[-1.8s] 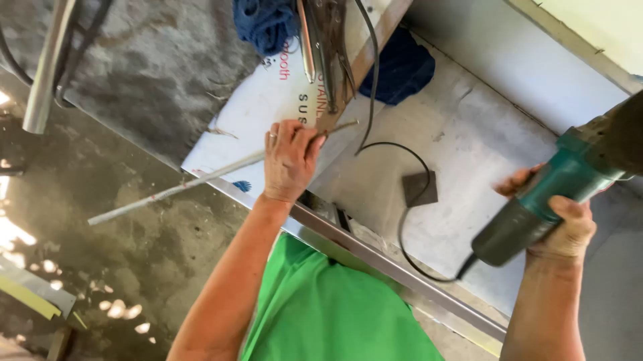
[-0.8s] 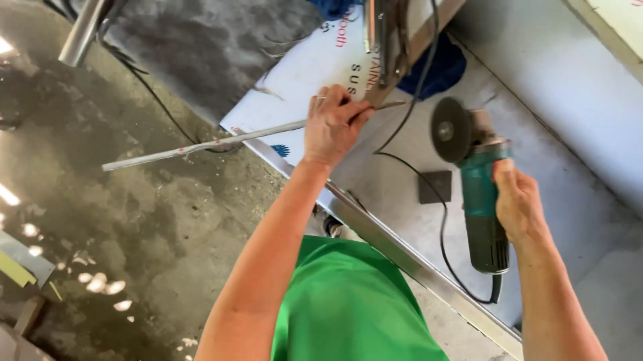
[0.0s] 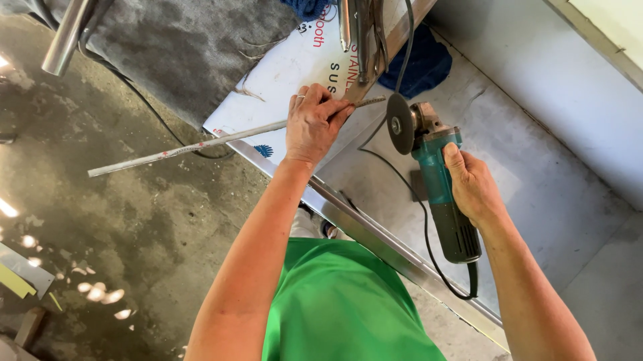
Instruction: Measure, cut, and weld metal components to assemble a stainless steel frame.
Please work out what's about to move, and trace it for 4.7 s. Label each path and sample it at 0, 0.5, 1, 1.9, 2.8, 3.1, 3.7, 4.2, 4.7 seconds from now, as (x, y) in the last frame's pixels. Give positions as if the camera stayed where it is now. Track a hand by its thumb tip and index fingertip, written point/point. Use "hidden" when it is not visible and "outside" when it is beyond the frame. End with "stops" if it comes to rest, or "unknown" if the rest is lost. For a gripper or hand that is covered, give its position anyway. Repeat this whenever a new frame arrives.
teal angle grinder: (442, 180) (439, 177) (440, 175) (440, 174) (440, 170) (439, 167) (435, 169) stops
right hand: (449, 147)/(436, 163) (446, 141)/(433, 156) (446, 140)/(435, 155) (445, 136)/(433, 155) (443, 133)/(433, 149) (444, 130)/(432, 147) (437, 131)/(431, 148) (436, 132)/(432, 149) (435, 134)/(429, 154)

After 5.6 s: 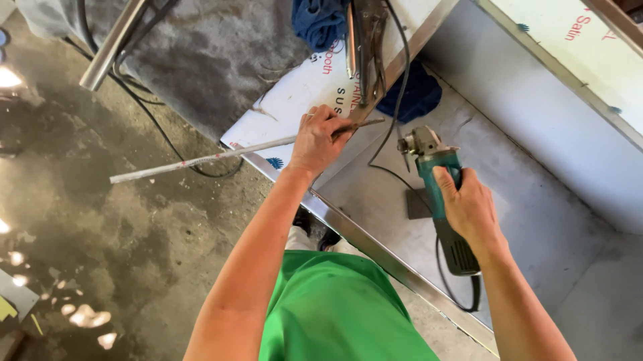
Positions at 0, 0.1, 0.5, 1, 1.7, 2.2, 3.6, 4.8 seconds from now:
thin metal strip: (247, 149) (250, 148) (252, 144) (256, 141) (260, 145) (252, 143) (257, 154) (275, 160)
teal angle grinder: (442, 196) (447, 194) (444, 193) (446, 190) (464, 205) (445, 164) (455, 193) (503, 202)
left hand: (349, 133)/(350, 126) (348, 133)/(350, 127) (350, 133)/(351, 125) (350, 133)/(352, 126) (352, 133)/(358, 126) (349, 133)/(359, 126) (359, 139)/(358, 135) (328, 152)/(320, 144)
right hand: (436, 171)/(457, 185) (448, 163)/(442, 186) (449, 161)/(417, 187) (443, 159)/(410, 182) (440, 182)/(444, 199) (406, 186)/(444, 189) (439, 191)/(447, 201) (456, 221)/(460, 219)

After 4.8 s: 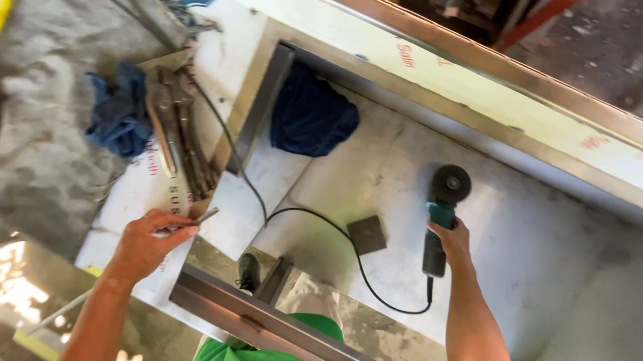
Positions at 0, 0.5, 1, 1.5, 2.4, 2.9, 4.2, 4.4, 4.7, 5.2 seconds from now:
thin metal strip: (113, 276) (111, 289) (98, 249) outside (343, 212) (368, 208) (405, 181) (405, 181) (424, 163) (442, 139)
teal angle grinder: (442, 219) (444, 239) (433, 239) stops
locking pliers: (184, 135) (184, 135) (184, 135) (195, 106) (382, 225) (391, 213) (436, 192) (433, 192) (439, 152) (555, 232)
left hand: (192, 232)/(190, 223) (204, 224)/(200, 217) (93, 183)/(114, 176) outside (305, 105)/(320, 108) (336, 100)/(345, 101) (344, 88)/(354, 100) (349, 92)/(359, 103) (344, 83)/(359, 84) (346, 73)/(360, 73)
right hand: (429, 226)/(441, 219) (432, 236)/(445, 231) (448, 240)/(462, 244) (202, 165)/(217, 106) (367, 240)/(374, 236) (371, 227)/(390, 229) (416, 204)/(435, 225) (416, 204)/(434, 221) (424, 177)/(457, 184) (624, 230)/(606, 233)

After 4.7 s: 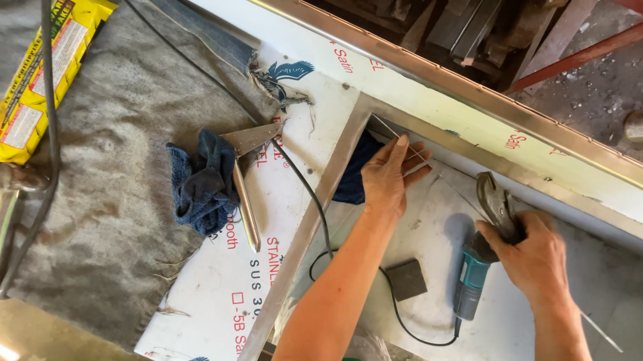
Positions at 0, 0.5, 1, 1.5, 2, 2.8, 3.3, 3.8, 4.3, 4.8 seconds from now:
thin metal strip: (484, 218) (511, 203) (503, 188) (505, 189) (457, 164) (596, 229) (600, 231) hidden hidden hidden
locking pliers: (500, 211) (598, 277) (543, 272) (512, 265) (498, 205) (424, 162) (420, 158) (415, 156) (416, 156) (428, 156)
right hand: (481, 228)/(507, 232) outside/(636, 276) (539, 277)/(520, 268) (488, 271)/(482, 241) (508, 229)/(534, 193) (428, 150)/(401, 179) (414, 147)/(394, 172) (404, 147)/(393, 170) (405, 143)/(394, 170) (411, 139)/(402, 162)

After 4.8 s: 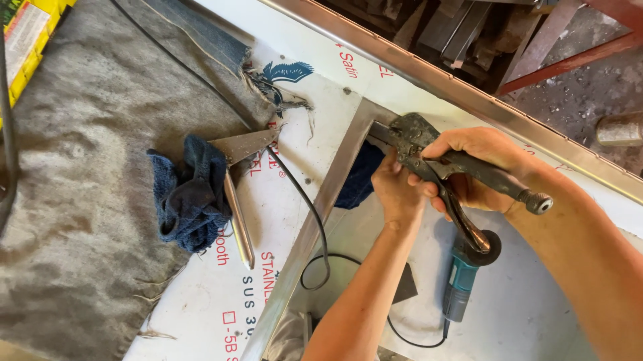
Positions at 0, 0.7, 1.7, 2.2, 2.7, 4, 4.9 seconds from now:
locking pliers: (452, 170) (438, 157) (445, 137) stops
steel hammer with triangular head: (234, 205) (234, 205) (234, 205) (234, 205) (234, 205) (361, 168) (363, 165)
left hand: (415, 156)/(417, 149) (595, 217)/(560, 208) (232, 330)/(225, 332) (204, 308)/(196, 309) (197, 320)/(190, 323) (325, 221)/(323, 194) (321, 224)/(320, 196)
right hand: (430, 151)/(419, 174) (529, 159)/(462, 173) (437, 321)/(415, 324) outside outside (368, 167)/(351, 176) (370, 165)/(353, 175)

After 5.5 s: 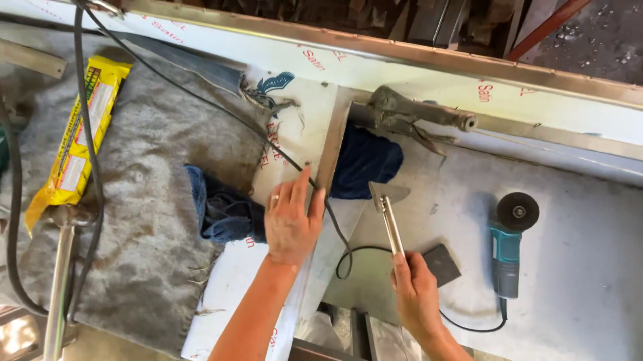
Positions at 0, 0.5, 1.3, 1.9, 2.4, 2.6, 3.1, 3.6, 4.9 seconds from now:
steel hammer with triangular head: (392, 229) (400, 246) (298, 224) (293, 226) (286, 224) stops
crumpled blue rag: (225, 211) (225, 211) (229, 219) (254, 176) (278, 110) (299, 101) (344, 95) (349, 103) (358, 97)
left hand: (326, 192)/(309, 167) (356, 108)/(358, 95) (235, 229)/(224, 196) (214, 175)/(204, 163) (245, 45)/outside (290, 93)/(231, 13) (322, 109)/(336, 97) (347, 105)/(337, 104) (327, 91)/(329, 87)
right hand: (397, 256)/(390, 263) (401, 279)/(404, 279) (309, 255)/(320, 250) (298, 225)/(301, 219) (247, 112)/(253, 56) (266, 20)/(253, 18) (375, 67)/(364, 70) (377, 103)/(379, 113) (425, 83)/(447, 94)

